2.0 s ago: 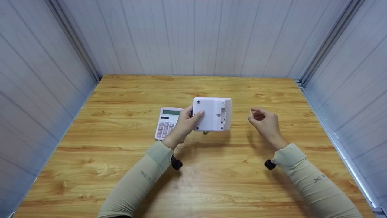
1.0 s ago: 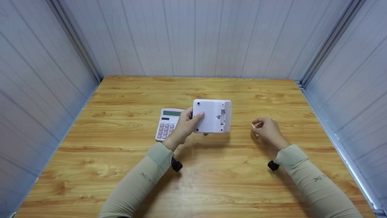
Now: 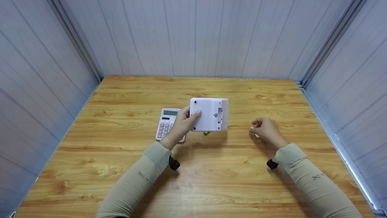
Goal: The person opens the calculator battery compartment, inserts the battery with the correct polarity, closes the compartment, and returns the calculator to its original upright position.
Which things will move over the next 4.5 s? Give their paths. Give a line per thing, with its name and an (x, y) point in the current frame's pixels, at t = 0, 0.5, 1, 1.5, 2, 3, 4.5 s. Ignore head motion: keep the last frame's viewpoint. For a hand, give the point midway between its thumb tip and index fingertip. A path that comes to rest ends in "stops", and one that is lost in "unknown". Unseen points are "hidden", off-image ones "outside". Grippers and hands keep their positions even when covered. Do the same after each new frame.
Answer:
pale pink calculator: (209, 114) (198, 112) (187, 110) (178, 110) (174, 111) (175, 111) (185, 111)
green battery: (207, 133) (207, 133) (207, 133) (207, 133) (207, 133) (207, 132) (216, 111)
left hand: (199, 108) (188, 106) (176, 105) (168, 105) (164, 105) (165, 106) (175, 106)
right hand: (249, 126) (242, 122) (229, 121) (215, 125) (207, 128) (204, 134) (212, 112)

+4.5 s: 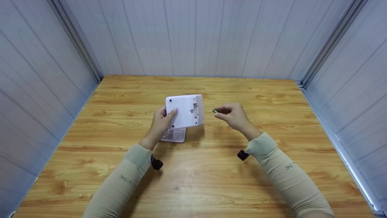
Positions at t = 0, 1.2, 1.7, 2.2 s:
pale pink calculator: (185, 111) (208, 113) (210, 113) (212, 114)
green battery: (215, 111) (227, 111) (226, 113) (224, 115)
left hand: (174, 106) (199, 107) (201, 107) (203, 108)
right hand: (212, 112) (224, 110) stops

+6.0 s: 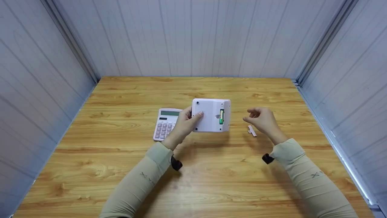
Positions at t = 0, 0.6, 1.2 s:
right hand: (243, 114) (247, 120) (248, 126)

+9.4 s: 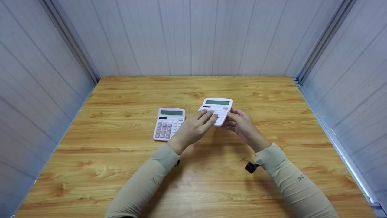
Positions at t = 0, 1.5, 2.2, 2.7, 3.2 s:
pale pink calculator: (215, 112) (220, 116) (217, 120) (216, 123) (216, 125)
left hand: (212, 117) (208, 121) (205, 129) (206, 137) (206, 138)
right hand: (223, 111) (231, 115) (228, 118) (226, 122) (226, 124)

